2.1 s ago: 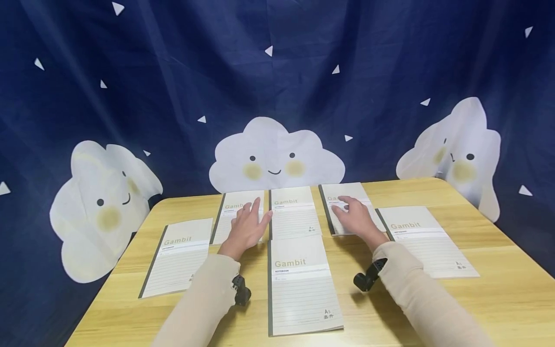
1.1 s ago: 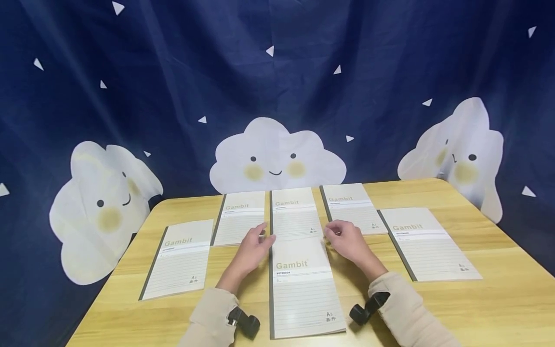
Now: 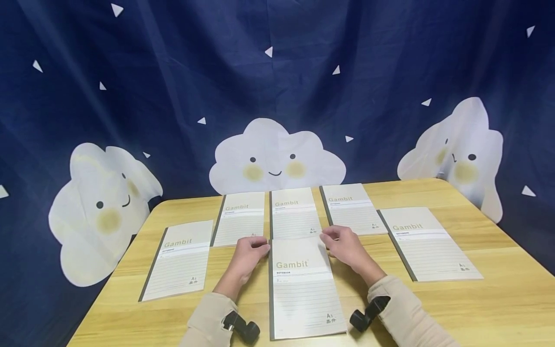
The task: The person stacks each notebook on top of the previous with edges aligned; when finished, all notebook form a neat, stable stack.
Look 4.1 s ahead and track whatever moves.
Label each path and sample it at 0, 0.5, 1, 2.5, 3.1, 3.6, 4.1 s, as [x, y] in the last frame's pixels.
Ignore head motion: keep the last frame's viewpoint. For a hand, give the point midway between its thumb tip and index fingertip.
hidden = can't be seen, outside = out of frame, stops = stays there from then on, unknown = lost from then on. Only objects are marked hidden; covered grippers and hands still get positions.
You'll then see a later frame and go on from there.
white Gambit notebook: [303, 283] [303, 282] [304, 279] [301, 262] [300, 253] [300, 243] [299, 237]

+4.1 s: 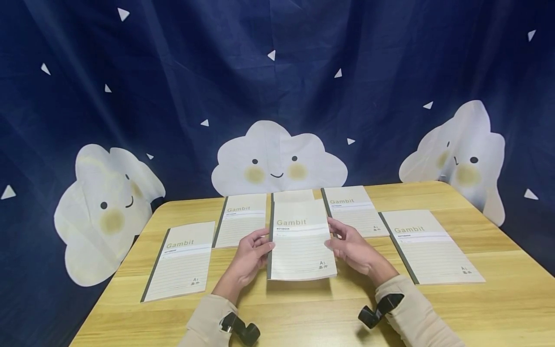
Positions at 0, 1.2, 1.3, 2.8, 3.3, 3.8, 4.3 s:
white Gambit notebook: [300, 238] [297, 230] [298, 228] [298, 212] stops
left hand: [272, 238] [270, 237] [270, 237] [275, 225] stops
right hand: [324, 232] [320, 233] [321, 233] [318, 216] [316, 218] stops

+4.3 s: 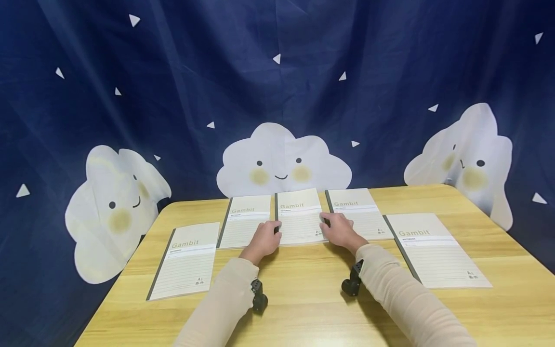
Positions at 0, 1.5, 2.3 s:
left hand: [280, 229] [285, 224] [330, 229]
right hand: [319, 223] [332, 212] [372, 211]

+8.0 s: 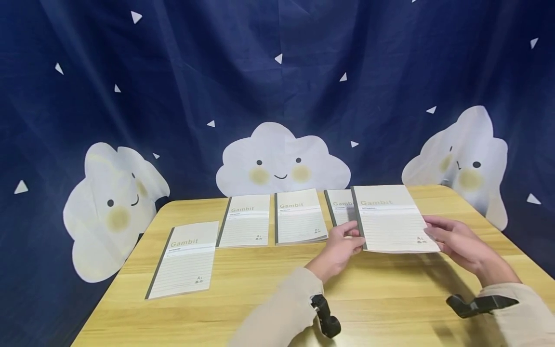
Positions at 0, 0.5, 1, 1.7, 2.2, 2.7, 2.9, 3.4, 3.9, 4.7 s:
white Gambit notebook: [392, 218] [360, 209] [325, 206] [305, 207] [302, 212] [302, 215] stops
left hand: [363, 233] [330, 223] [295, 222] [277, 224] [274, 227] stops
right hand: [422, 225] [387, 220] [352, 215] [331, 214] [327, 219] [325, 222] [324, 221] [320, 222] stops

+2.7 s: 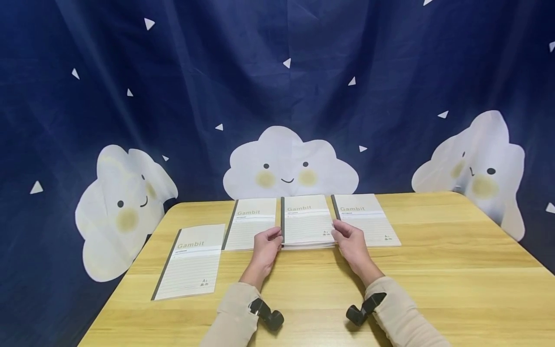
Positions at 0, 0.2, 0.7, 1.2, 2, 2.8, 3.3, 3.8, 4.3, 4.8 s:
left hand: [280, 234] [280, 234] [280, 235] [280, 235] [281, 234] [282, 234] [283, 233] [247, 223] [195, 234] [175, 251]
right hand: [332, 226] [330, 226] [326, 227] [325, 229] [324, 231] [324, 233] [326, 222] [298, 228] [260, 249] [229, 262]

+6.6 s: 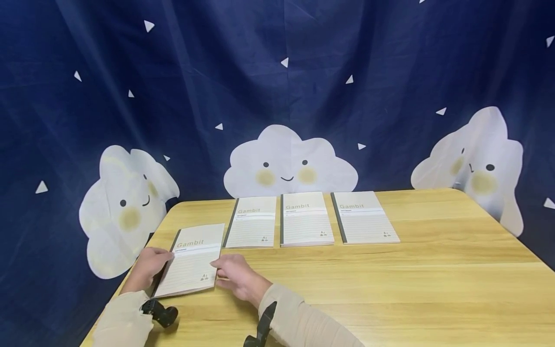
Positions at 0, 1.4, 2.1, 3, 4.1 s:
white Gambit notebook: [191, 258] [195, 251] [220, 239] [268, 222] [303, 215]
left hand: [166, 257] [168, 250] [193, 240] [240, 228] [275, 225]
right hand: [207, 266] [216, 262] [245, 248] [293, 233] [329, 224]

